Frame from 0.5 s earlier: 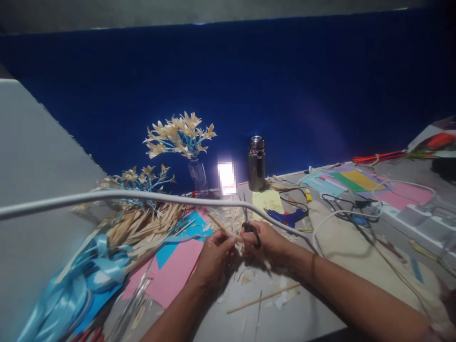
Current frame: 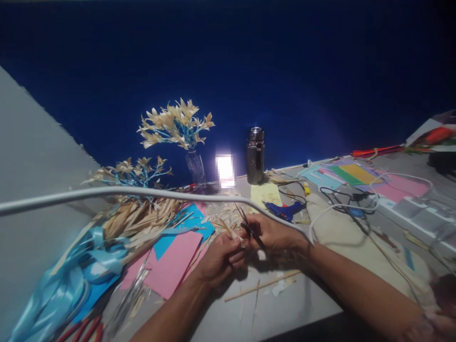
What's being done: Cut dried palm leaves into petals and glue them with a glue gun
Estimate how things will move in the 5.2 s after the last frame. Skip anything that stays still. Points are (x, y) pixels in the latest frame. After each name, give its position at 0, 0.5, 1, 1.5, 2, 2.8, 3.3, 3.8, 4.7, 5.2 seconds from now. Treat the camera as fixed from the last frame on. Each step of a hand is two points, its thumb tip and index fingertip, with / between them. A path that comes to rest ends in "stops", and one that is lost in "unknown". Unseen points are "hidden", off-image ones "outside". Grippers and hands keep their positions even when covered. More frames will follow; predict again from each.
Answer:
black-handled scissors: (248, 226) (247, 228) (250, 226) (251, 225) (251, 221) (253, 221) (250, 219) (239, 230) (248, 219) (250, 216)
left hand: (246, 241)/(245, 244) (242, 236)/(239, 244) (247, 241)/(245, 245) (245, 240)/(248, 245) (245, 237)/(244, 250) (230, 231)/(235, 233) (239, 231)/(238, 228) (231, 228)/(226, 229) (251, 244)/(243, 248) (246, 242)/(235, 246)
right hand: (245, 252)/(246, 238) (244, 253)/(246, 241) (247, 252)/(249, 238) (247, 250)/(249, 236) (241, 243)/(244, 232) (242, 244)/(245, 233) (237, 238)/(241, 228) (240, 247)/(247, 250) (242, 241)/(244, 230) (245, 234)/(244, 227)

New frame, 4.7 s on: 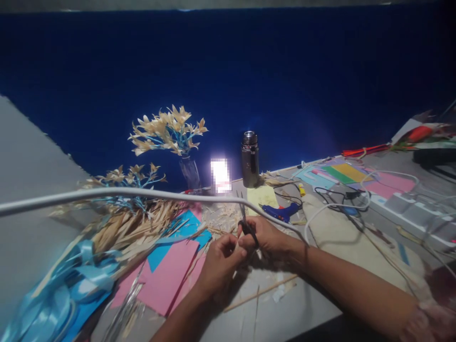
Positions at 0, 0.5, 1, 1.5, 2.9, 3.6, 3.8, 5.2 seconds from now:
black-handled scissors: (244, 223) (246, 220) (251, 212) (251, 220) (248, 219) (248, 218) (247, 221) (240, 237)
dried palm leaf piece: (236, 239) (235, 235) (236, 249) (245, 256) (235, 245) (233, 236) (233, 237) (219, 240)
left hand: (249, 249)/(240, 253) (243, 247)/(232, 252) (240, 257)/(230, 260) (247, 259)/(237, 268) (237, 240)/(230, 247) (235, 240)/(228, 248) (236, 242)/(228, 249) (223, 238)/(217, 240)
right hand: (239, 246)/(240, 235) (241, 239)/(241, 232) (246, 234)/(244, 234) (247, 240)/(247, 236) (239, 238)/(241, 229) (236, 237)/(241, 229) (236, 240)/(239, 231) (241, 257)/(249, 251)

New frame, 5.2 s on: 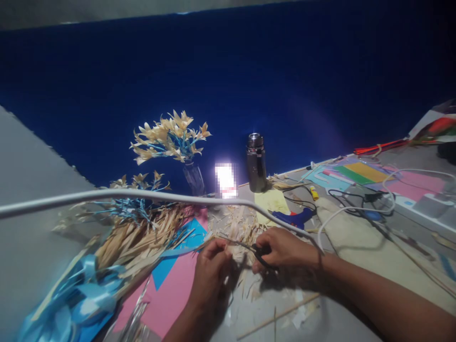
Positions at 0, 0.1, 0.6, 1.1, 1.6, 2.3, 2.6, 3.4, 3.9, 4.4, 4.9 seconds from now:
black-handled scissors: (252, 249) (252, 249) (253, 258) (254, 237) (263, 225) (247, 259) (246, 259) (245, 261) (245, 262) (254, 237) (249, 256)
dried palm leaf piece: (229, 254) (228, 256) (231, 265) (226, 246) (239, 249) (229, 249) (228, 249) (227, 252) (225, 249) (241, 261) (225, 247)
left hand: (233, 252)/(226, 254) (227, 247)/(223, 245) (234, 247)/(229, 254) (223, 238)/(216, 241) (240, 250)/(233, 254) (234, 247)/(226, 253) (234, 246)/(226, 254) (231, 246)/(226, 255) (233, 248)/(227, 257) (241, 261)/(233, 268) (227, 246)/(223, 252)
right hand: (254, 272)/(262, 265) (253, 271)/(263, 264) (259, 273)/(266, 267) (244, 257)/(251, 253) (251, 247)/(254, 239) (246, 281)/(261, 282) (245, 283)/(260, 286) (247, 284)/(262, 292) (244, 286)/(262, 294) (247, 265)/(248, 256) (245, 273)/(255, 280)

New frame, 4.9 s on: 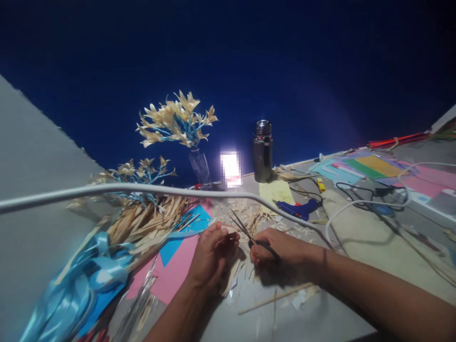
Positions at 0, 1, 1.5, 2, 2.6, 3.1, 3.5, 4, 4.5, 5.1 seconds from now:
black-handled scissors: (252, 240) (252, 248) (253, 245) (254, 246) (253, 245) (252, 245) (260, 218) (262, 225) (250, 246) (249, 246)
dried palm leaf piece: (229, 231) (225, 231) (224, 229) (227, 231) (228, 230) (228, 230) (237, 233) (244, 239) (232, 234) (231, 234)
left hand: (231, 229)/(227, 235) (230, 232)/(223, 238) (231, 229)/(224, 236) (234, 231)/(227, 240) (235, 231)/(228, 239) (235, 232)/(227, 239) (239, 228)/(236, 235) (249, 241)/(242, 243) (241, 234)/(233, 242) (239, 237)/(234, 246)
right hand: (247, 256)/(257, 263) (251, 268)/(273, 272) (248, 264)/(274, 268) (257, 266)/(275, 273) (253, 263)/(273, 273) (253, 263)/(274, 271) (251, 236)/(253, 236) (246, 244)/(253, 235) (248, 264)/(264, 276) (250, 265)/(266, 276)

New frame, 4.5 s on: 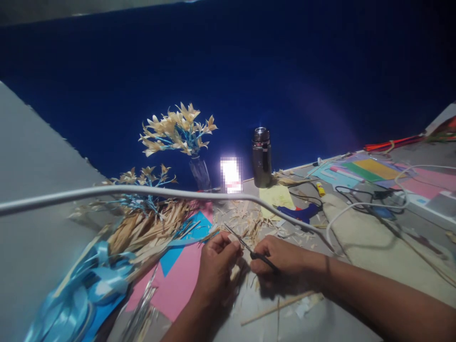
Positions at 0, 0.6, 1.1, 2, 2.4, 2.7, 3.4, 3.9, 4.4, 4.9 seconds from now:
black-handled scissors: (252, 253) (251, 253) (251, 254) (252, 242) (251, 257) (251, 258) (251, 256) (261, 231) stops
dried palm leaf piece: (233, 240) (233, 240) (232, 240) (237, 240) (229, 239) (230, 240) (230, 239) (244, 247) stops
left hand: (242, 241)/(234, 249) (240, 243)/(235, 252) (241, 242)/(234, 251) (233, 236)/(229, 241) (230, 237)/(225, 242) (231, 237)/(225, 242) (229, 236)/(224, 240) (242, 238)/(240, 250) (252, 247)/(243, 254) (253, 250)/(243, 257)
right hand: (250, 271)/(267, 283) (252, 273)/(268, 283) (251, 276)/(271, 285) (246, 263)/(256, 268) (248, 277)/(266, 287) (247, 279)/(268, 286) (248, 277)/(269, 285) (249, 253)/(254, 244) (248, 250)/(254, 242) (247, 256)/(254, 245)

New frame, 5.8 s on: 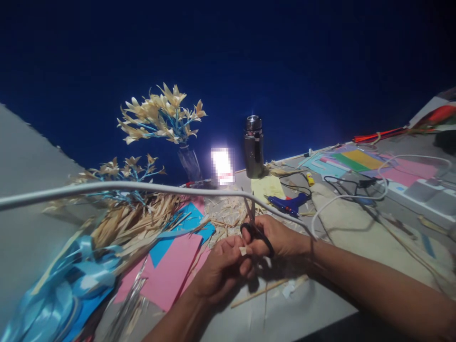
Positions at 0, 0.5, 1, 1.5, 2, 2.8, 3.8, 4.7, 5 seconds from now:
black-handled scissors: (252, 226) (253, 226) (252, 219) (255, 217) (255, 218) (253, 218) (258, 211) (254, 205) (245, 228)
dried palm leaf piece: (243, 251) (244, 252) (243, 242) (244, 244) (245, 245) (242, 243) (241, 232) hidden hidden
left hand: (242, 249)/(239, 258) (244, 250)/(242, 259) (242, 240)/(239, 249) (244, 242)/(239, 252) (245, 242)/(241, 253) (241, 241)/(242, 247) (234, 239)/(240, 238) (228, 179)/(224, 185) (240, 216)/(244, 218)
right hand: (243, 257)/(248, 243) (245, 256)/(249, 247) (242, 247)/(244, 236) (246, 242)/(246, 236) (246, 243)/(248, 238) (239, 245)/(245, 237) (243, 233)/(247, 231) (244, 220)/(247, 223) (242, 254)/(245, 251)

